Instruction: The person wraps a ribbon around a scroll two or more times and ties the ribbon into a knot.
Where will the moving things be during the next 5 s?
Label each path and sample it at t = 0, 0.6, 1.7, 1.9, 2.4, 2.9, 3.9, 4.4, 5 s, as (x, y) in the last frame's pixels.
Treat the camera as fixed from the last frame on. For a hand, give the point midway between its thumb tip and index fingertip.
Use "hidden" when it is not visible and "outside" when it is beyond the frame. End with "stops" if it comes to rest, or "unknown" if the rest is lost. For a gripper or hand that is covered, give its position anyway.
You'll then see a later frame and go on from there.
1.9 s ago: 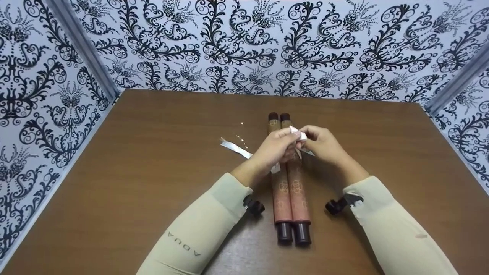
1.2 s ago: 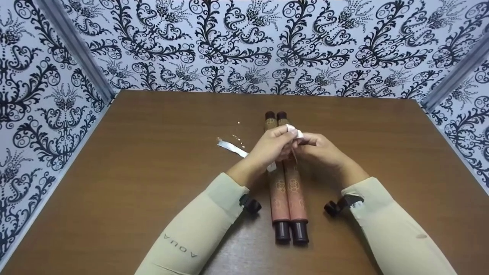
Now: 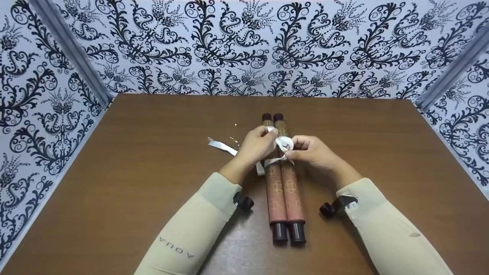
left hand: (279, 133) (286, 162) (291, 155) stops
right hand: (288, 156) (287, 154) (294, 142) (297, 138) (308, 128) (329, 116) (349, 120) (345, 135) (321, 130)

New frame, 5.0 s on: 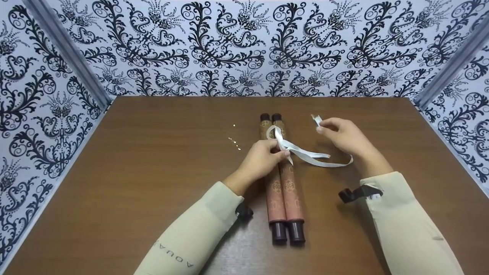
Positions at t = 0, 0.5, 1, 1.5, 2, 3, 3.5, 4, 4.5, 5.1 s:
white satin ribbon: (289, 146) (281, 142) (281, 142) (281, 142) (281, 145) (278, 146) (278, 146) (281, 145) stops
left hand: (289, 156) (288, 152) (286, 149) (283, 145) (277, 138) (251, 124) (250, 130) (277, 143) (285, 157) (282, 161)
right hand: (319, 130) (286, 148) (285, 154) stops

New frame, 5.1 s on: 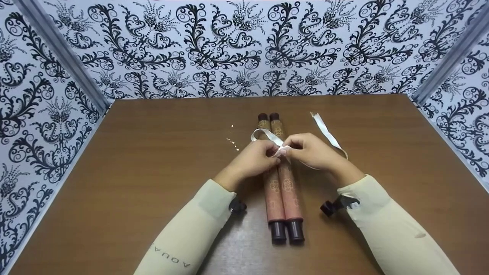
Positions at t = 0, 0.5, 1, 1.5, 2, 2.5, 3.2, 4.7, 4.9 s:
left hand: (280, 160) (281, 158) (280, 159) (281, 158) (281, 158) (287, 160) (287, 152) (244, 153) (242, 154)

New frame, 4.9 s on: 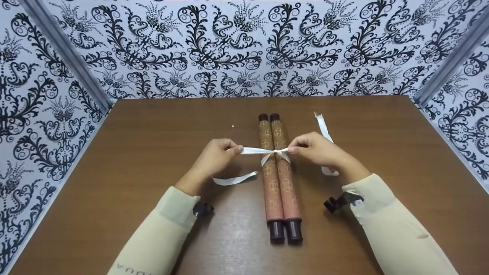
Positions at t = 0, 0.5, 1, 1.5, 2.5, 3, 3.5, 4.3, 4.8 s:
left hand: (242, 153) (237, 155) (234, 156) (231, 153) (225, 149) (257, 173) (263, 160) (270, 140) (274, 145)
right hand: (290, 154) (296, 158) (297, 160) (296, 164) stops

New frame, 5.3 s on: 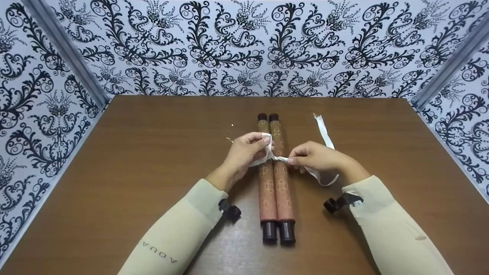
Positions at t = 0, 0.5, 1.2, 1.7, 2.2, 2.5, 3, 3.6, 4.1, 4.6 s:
left hand: (272, 141) (270, 144) (273, 145) (274, 145) (273, 146) (274, 146) (277, 147) (278, 150) (276, 148) (275, 148)
right hand: (291, 167) (293, 166) (329, 140) (329, 145) (316, 129) (301, 117) (269, 115) (250, 134) (265, 127) (271, 142)

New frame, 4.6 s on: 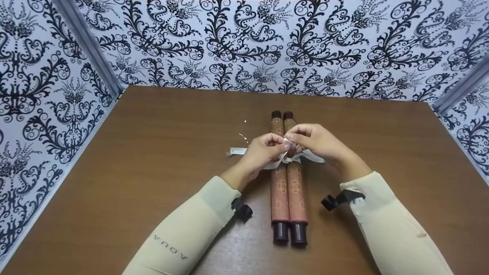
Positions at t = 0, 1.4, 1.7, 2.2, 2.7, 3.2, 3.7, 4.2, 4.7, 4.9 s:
left hand: (290, 148) (252, 145) (246, 154) (250, 142) (254, 151) (276, 196) (325, 247) (335, 265) (343, 246) (330, 183)

